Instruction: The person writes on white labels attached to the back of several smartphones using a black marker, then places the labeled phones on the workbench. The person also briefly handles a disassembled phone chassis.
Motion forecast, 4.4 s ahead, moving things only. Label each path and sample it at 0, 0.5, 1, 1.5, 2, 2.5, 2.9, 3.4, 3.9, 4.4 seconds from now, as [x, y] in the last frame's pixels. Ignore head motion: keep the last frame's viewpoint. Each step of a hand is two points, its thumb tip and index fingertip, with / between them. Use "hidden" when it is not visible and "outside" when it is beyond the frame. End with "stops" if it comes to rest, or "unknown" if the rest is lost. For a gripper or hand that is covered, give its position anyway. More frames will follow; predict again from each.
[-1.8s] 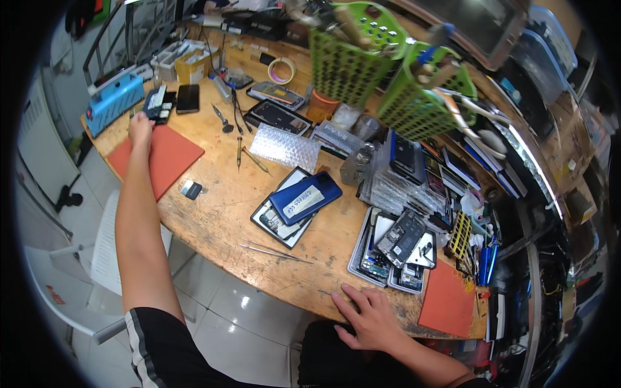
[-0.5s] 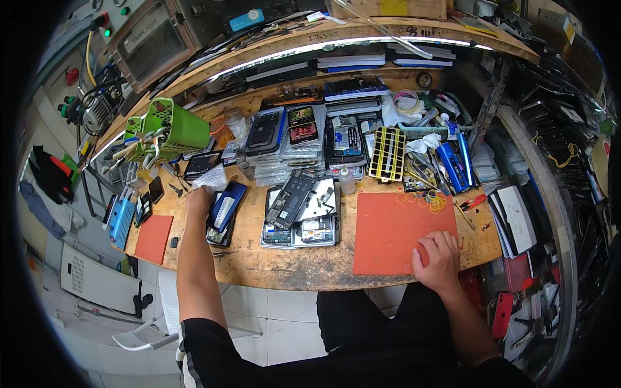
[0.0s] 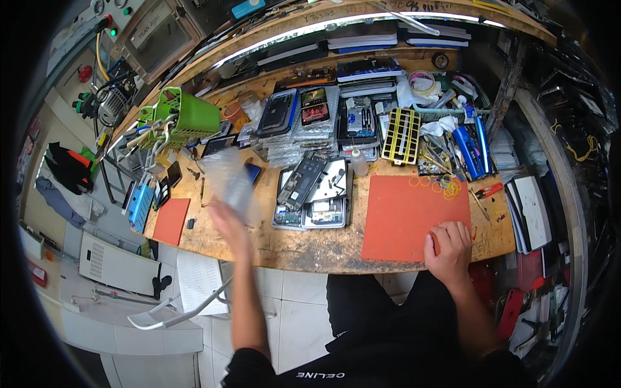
clear bubble wrap pouch: [229, 182] [481, 231] hidden hidden hidden hidden hidden hidden hidden hidden
dark grey disassembled phone: [302, 180] [302, 180] [302, 180] [302, 180] [302, 180] [302, 180] [302, 180] [302, 180] [304, 176] [288, 174]
white panel with small phone parts: [331, 181] [331, 181] [331, 181] [331, 181] [331, 181] [331, 181] [331, 181] [331, 181] [329, 177] [309, 171]
left hand: [222, 203]/[219, 199] [398, 215]/[402, 220] [401, 220]/[403, 223] [408, 242]/[410, 233] [363, 297]/[377, 302] [246, 229]/[254, 223] [337, 288]/[329, 280] [306, 216]/[286, 155] [304, 209]/[300, 153] [294, 195]/[280, 155]
right hand: [432, 238]/[435, 232] [485, 243]/[490, 234] [567, 287]/[575, 286] [435, 229]/[438, 225] [377, 313]/[379, 307] [429, 230]/[428, 226] [423, 237]/[424, 233] [419, 237]/[424, 236] stops

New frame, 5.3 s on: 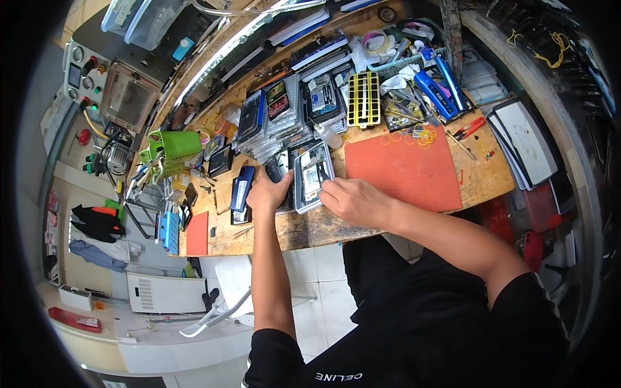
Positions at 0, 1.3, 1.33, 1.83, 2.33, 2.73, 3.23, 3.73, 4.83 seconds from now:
dark grey disassembled phone: [275, 170] [273, 182] stops
shallow silver metal tray: [313, 177] [388, 195] [388, 195] [346, 196] [323, 189] stops
open smartphone with exposed battery: [313, 176] [409, 171] [411, 171] [404, 160] [399, 182] [397, 180] [397, 180] [397, 180] [376, 180]
phone back cover with handwritten label: hidden [382, 190] [382, 190] [341, 196] [316, 189] stops
small black speaker module: hidden [390, 201] [390, 201] [344, 209] [321, 199] [310, 188] [400, 198] [412, 205] [399, 219]
black motherboard cover plate: hidden [375, 176] [375, 176] [334, 179] [308, 174] stops
left hand: [292, 174]/[259, 169] [377, 201]/[374, 188] [383, 212]/[380, 202] [341, 236]/[340, 234] [320, 209]/[309, 194] [306, 194]/[303, 187] [393, 204]/[391, 198] [402, 213]/[399, 207] [378, 221]/[371, 209]
right hand: [336, 204]/[330, 199] [418, 186]/[419, 185] [424, 180]/[422, 184] [426, 184]/[425, 170] [426, 194]/[431, 175] [432, 188]/[433, 176] [411, 190]/[411, 188] [423, 195]/[423, 192] [408, 210]/[409, 214]

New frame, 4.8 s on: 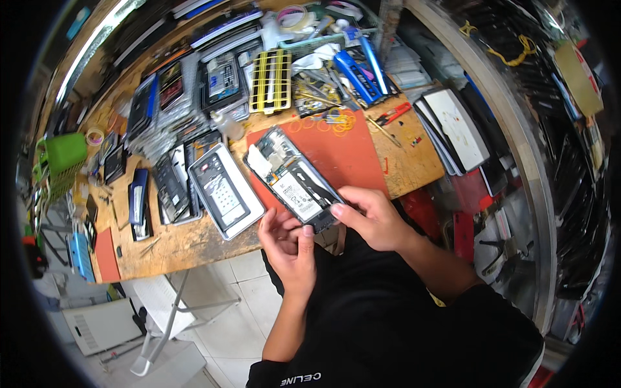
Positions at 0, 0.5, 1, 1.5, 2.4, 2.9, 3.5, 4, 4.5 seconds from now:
open smartphone with exposed battery: [292, 179] [306, 173] [311, 188] stops
phone back cover with handwritten label: [220, 192] [220, 192] [220, 192] [233, 195] [233, 176] [212, 203] [210, 194] stops
small black speaker module: [322, 220] [331, 211] [342, 208] stops
black motherboard cover plate: [209, 172] [209, 172] [209, 172] [218, 173] [205, 166] [180, 205] [293, 168] [301, 175] [306, 185]
left hand: [297, 224]/[285, 210] [307, 222]/[311, 225] [230, 177]/[207, 159] [233, 179]/[211, 160] [205, 151]/[198, 139] [162, 198]/[173, 174] [249, 179]/[247, 172] [273, 182]/[278, 174] [260, 206]/[257, 203]
right hand: [331, 209]/[332, 212] [345, 187]/[340, 194] [345, 188]/[346, 180] [333, 195]/[339, 176] [268, 184]/[265, 173] [242, 238]/[244, 210] [296, 149]/[293, 146] [311, 153]/[310, 155] [311, 165]/[312, 164]

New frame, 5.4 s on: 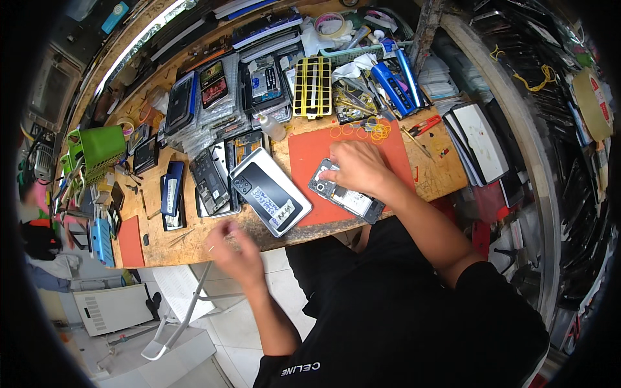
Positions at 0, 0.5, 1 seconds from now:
open smartphone with exposed battery: [346, 192] [348, 193] [341, 224]
small black speaker module: [375, 210] [375, 211] [376, 245]
black motherboard cover plate: [328, 178] [324, 178] [316, 211]
left hand: [235, 224]/[225, 221] [323, 207]/[320, 191] [306, 203]/[308, 193]
right hand: [325, 174]/[339, 160] [324, 169]/[331, 168] [326, 207]/[327, 201]

